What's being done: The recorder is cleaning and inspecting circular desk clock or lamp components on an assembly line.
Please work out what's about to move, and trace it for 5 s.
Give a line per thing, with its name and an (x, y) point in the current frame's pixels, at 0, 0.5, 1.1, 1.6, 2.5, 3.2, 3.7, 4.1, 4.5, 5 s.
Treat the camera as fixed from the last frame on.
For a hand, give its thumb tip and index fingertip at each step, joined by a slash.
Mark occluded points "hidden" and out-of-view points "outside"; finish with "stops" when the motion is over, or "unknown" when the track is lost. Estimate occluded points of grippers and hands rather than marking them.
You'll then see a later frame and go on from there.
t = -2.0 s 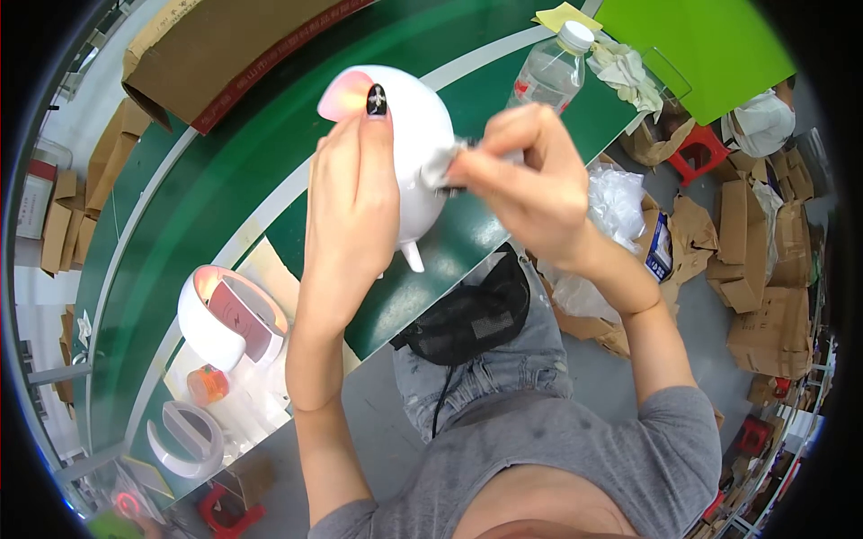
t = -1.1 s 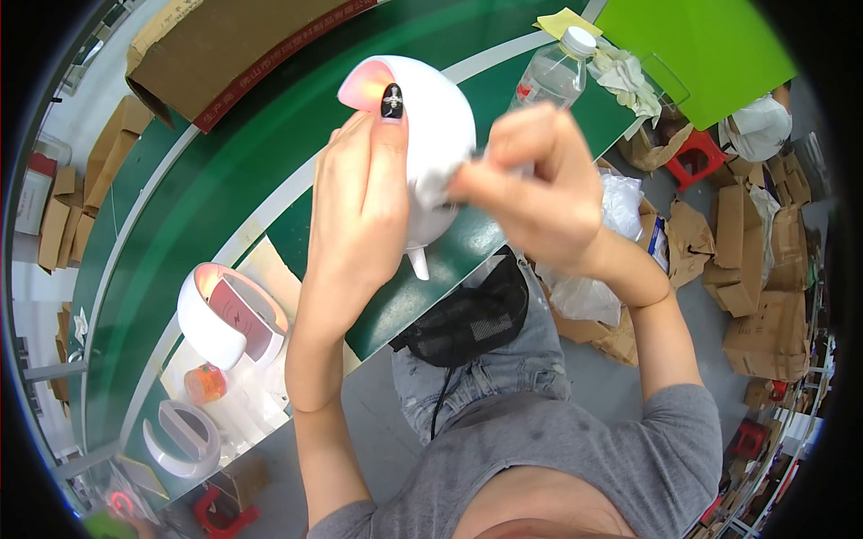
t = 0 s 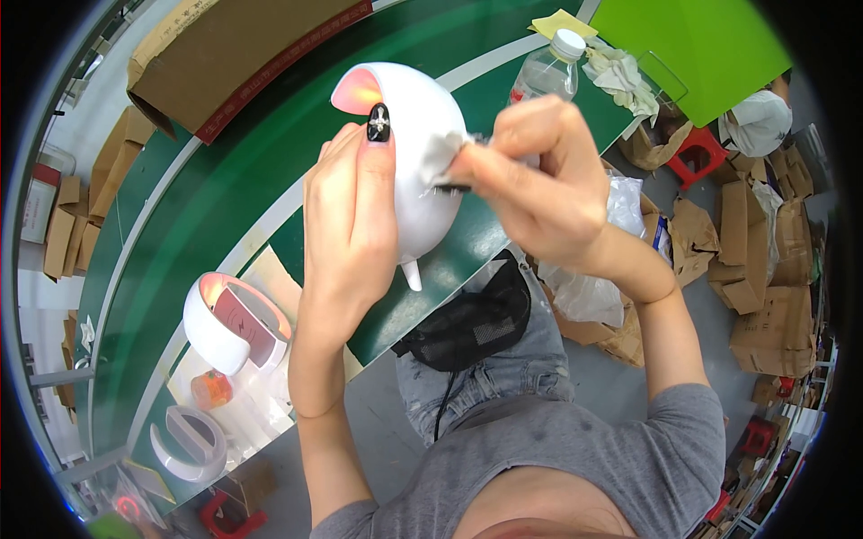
white G-shaped clock lamp: (409, 162) (409, 157) (349, 151) (310, 130) (362, 136) (419, 166) (410, 191) (386, 174) (386, 178) (397, 177)
white wiping cloth: (444, 158) (449, 126) (348, 197) (459, 109) (489, 101) (511, 146) (493, 177) (456, 171) (453, 181) (461, 180)
left hand: (379, 146)/(396, 163) (389, 143)/(399, 157) (225, 121)/(294, 120) (172, 155)/(221, 112) (183, 169)/(256, 189) unknown
right hand: (471, 168)/(453, 152) (471, 170)/(456, 145) (406, 223)/(384, 202) (477, 154)/(463, 131) (537, 122)/(489, 77) (465, 190)/(495, 127) (453, 224)/(487, 168) (423, 197)/(446, 156) (422, 208)/(442, 172) (432, 205)/(454, 174)

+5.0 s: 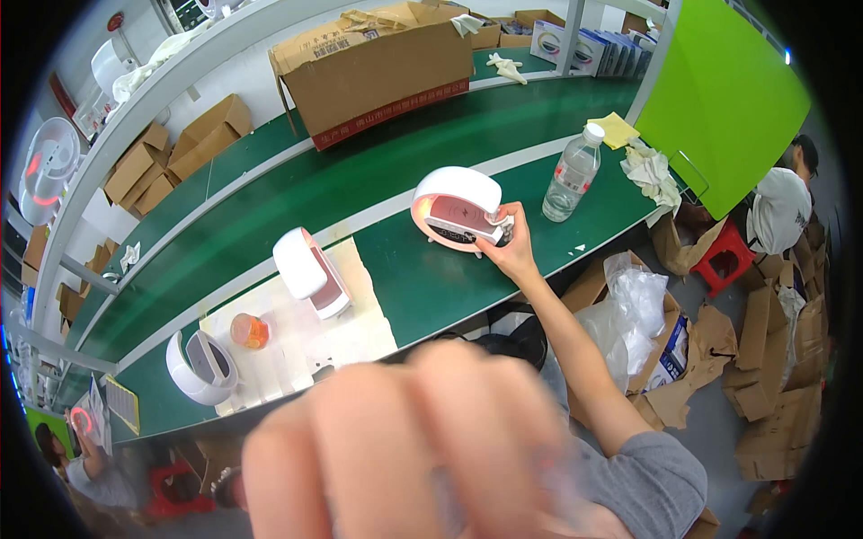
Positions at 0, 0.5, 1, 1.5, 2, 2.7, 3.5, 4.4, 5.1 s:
white G-shaped clock lamp: (458, 210) (442, 214) (465, 225) stops
white wiping cloth: (503, 225) (488, 229) (518, 232) hidden hidden (664, 293) (648, 328) (588, 344) (608, 240)
clear plastic bag: hidden hidden hidden hidden (609, 266) (621, 281) (558, 306) (528, 315) (484, 183)
left hand: outside (642, 507)/outside (416, 261)/(380, 227) (412, 274)/(371, 247) (458, 338)/(429, 310) (598, 311)/(605, 296) (502, 286)/(523, 286) (476, 293)/(482, 303) (528, 291)/(575, 292)
right hand: (478, 240)/(498, 220) (467, 245)/(487, 224) (500, 251)/(519, 226) (635, 313)/(637, 317) (588, 286)/(602, 282) (651, 276)/(646, 273) (641, 325)/(648, 327) (579, 303)/(575, 309) (599, 179)/(557, 156)

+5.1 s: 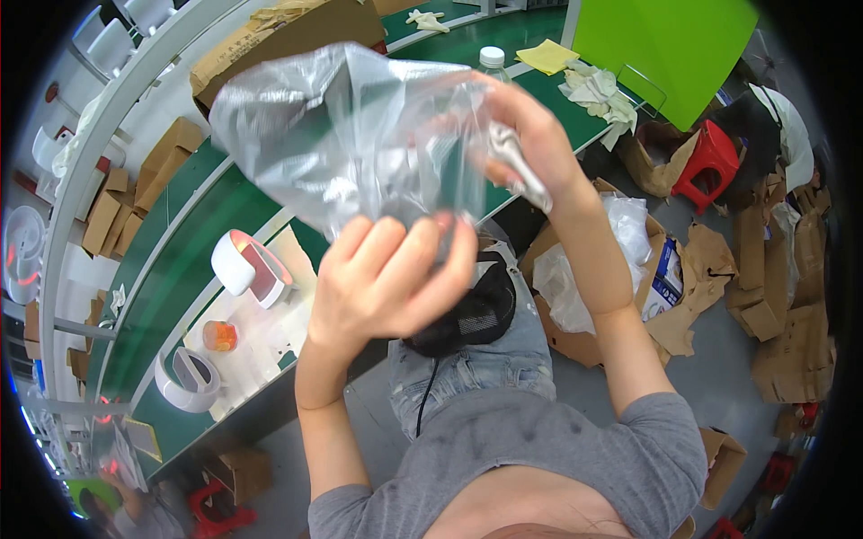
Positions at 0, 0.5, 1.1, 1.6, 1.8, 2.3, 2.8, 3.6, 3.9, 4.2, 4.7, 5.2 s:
white G-shaped clock lamp: (398, 186) (398, 186) (398, 186) (398, 186) (398, 186) (390, 184) (382, 164) (332, 100) (320, 95) (344, 94) (373, 76) (373, 76)
white G-shaped clock lamp: (251, 267) (251, 267) (251, 267) (251, 267) (251, 267) (251, 267) (251, 267) (251, 267) (251, 267) (251, 267) (258, 267) (367, 214)
white wiping cloth: (516, 162) (460, 144) (468, 163) hidden hidden hidden (457, 191) (407, 119) (380, 92) (402, 86) (414, 119) (330, 188)
clear plastic bag: (348, 135) (298, 153) (366, 162) (383, 172) (385, 175) (389, 176) (383, 152) (327, 107) (317, 100) (341, 99) (370, 75) (370, 75)
left hand: (424, 232)/(467, 224) (274, 203)/(310, 185) (309, 169)/(320, 166) (337, 199)/(343, 201) (310, 196)/(326, 181) (385, 227)/(334, 194) (323, 205)/(341, 207) (346, 256)/(351, 241) (362, 330)/(361, 315) (321, 360)/(305, 349) (294, 277)/(259, 280) (391, 253)/(358, 229)
right hand: (485, 97)/(436, 86) (391, 95)/(347, 89) (419, 126)/(420, 136) (449, 192)/(450, 185) (463, 173)/(458, 157) (423, 210)/(431, 166) (421, 189)/(424, 157) (367, 105)/(371, 83) (349, 90)/(346, 75) (374, 91)/(375, 82) (394, 101)/(416, 77) (361, 218)/(326, 211)

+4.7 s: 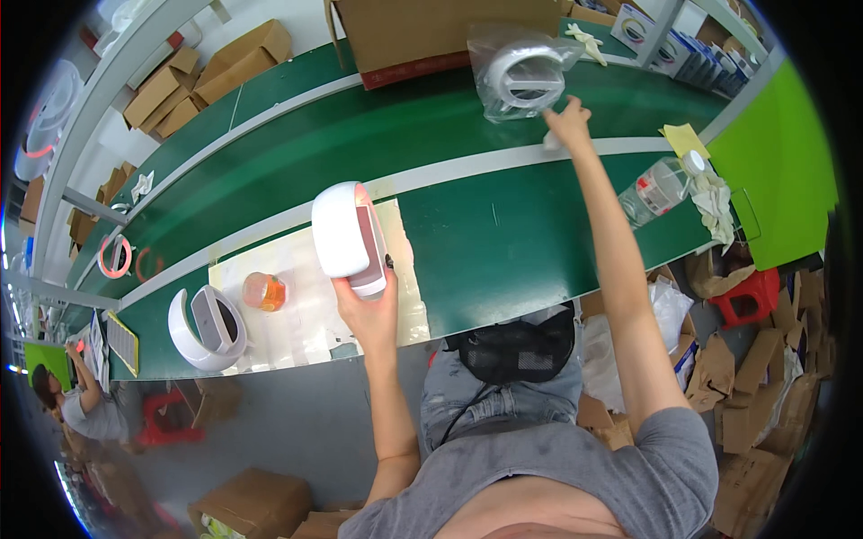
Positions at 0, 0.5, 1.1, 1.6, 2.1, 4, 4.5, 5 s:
white G-shaped clock lamp: (351, 240) (514, 242) (517, 242) (509, 242) (490, 216) (542, 281) (535, 238) (538, 239)
white wiping cloth: (553, 139) (511, 210) (534, 183) (536, 178) (496, 227) (595, 219) (617, 220) (633, 221)
left hand: (390, 267)/(344, 254) (515, 289)/(491, 249) (513, 287)/(489, 252) (507, 291)/(474, 258) (467, 253)/(460, 239) (473, 279)/(483, 275) (495, 246)/(494, 224) (488, 236)/(500, 229)
right hand: (543, 111)/(572, 97) (528, 258)/(501, 238) (557, 219)/(542, 183) (555, 224)/(540, 187) (505, 263)/(494, 229) (620, 217)/(585, 208) (560, 271)/(563, 239) (653, 222)/(642, 198)

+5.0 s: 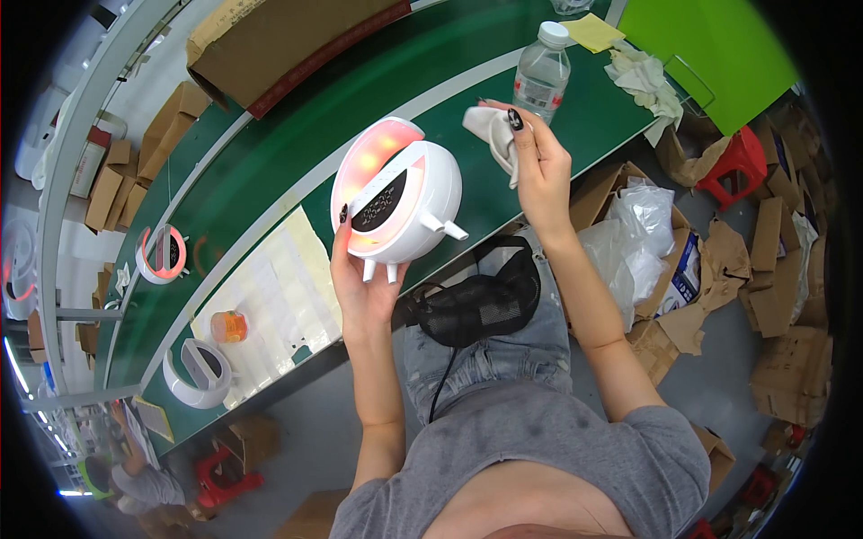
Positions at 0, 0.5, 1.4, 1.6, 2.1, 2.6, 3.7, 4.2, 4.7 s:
white G-shaped clock lamp: (395, 199) (412, 208) (403, 171) (412, 165) (419, 155) (456, 155) (470, 152) (470, 141) (460, 145)
white G-shaped clock lamp: (162, 253) (162, 253) (162, 253) (162, 253) (162, 253) (217, 173) (302, 246) (379, 233) (379, 233)
white wiping cloth: (494, 135) (439, 182) (495, 156) (476, 143) (493, 128) (520, 147) (520, 169) (520, 160) (512, 155)
left hand: (345, 219)/(365, 204) (355, 227)/(382, 208) (376, 217)/(374, 183) (393, 215)/(376, 180) (328, 191)/(300, 164) (222, 186)/(202, 198) (310, 284)/(280, 259) (376, 277)/(342, 246) (269, 235)/(295, 193)
right hand: (518, 125)/(494, 106) (463, 177)/(432, 160) (495, 151)/(471, 133) (468, 155)/(456, 132) (476, 145)/(464, 134) (502, 158)/(500, 140) (500, 180)/(520, 145) (502, 171)/(517, 134) (498, 174)/(501, 126)

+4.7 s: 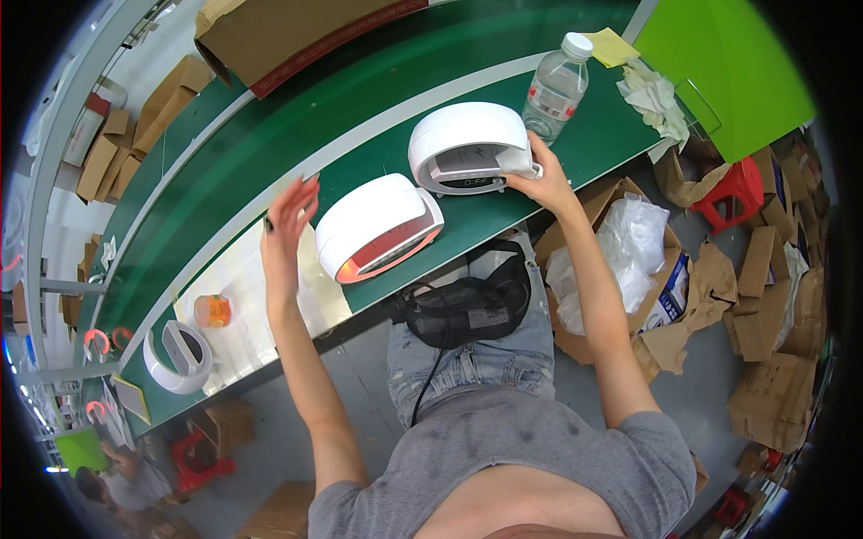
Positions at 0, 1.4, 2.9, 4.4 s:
white G-shaped clock lamp: (469, 148) (469, 156) (460, 125) (460, 125)
white G-shaped clock lamp: (379, 228) (379, 228) (379, 228) (383, 245)
white wiping cloth: (519, 163) (494, 118) (431, 183) (365, 210)
left hand: (267, 221)/(296, 180) (433, 163)/(447, 145) (378, 125)/(401, 114) (390, 275)/(348, 235)
right hand: (503, 181)/(511, 132) (512, 159)/(505, 136) (463, 186)/(455, 166) (399, 221)/(375, 212)

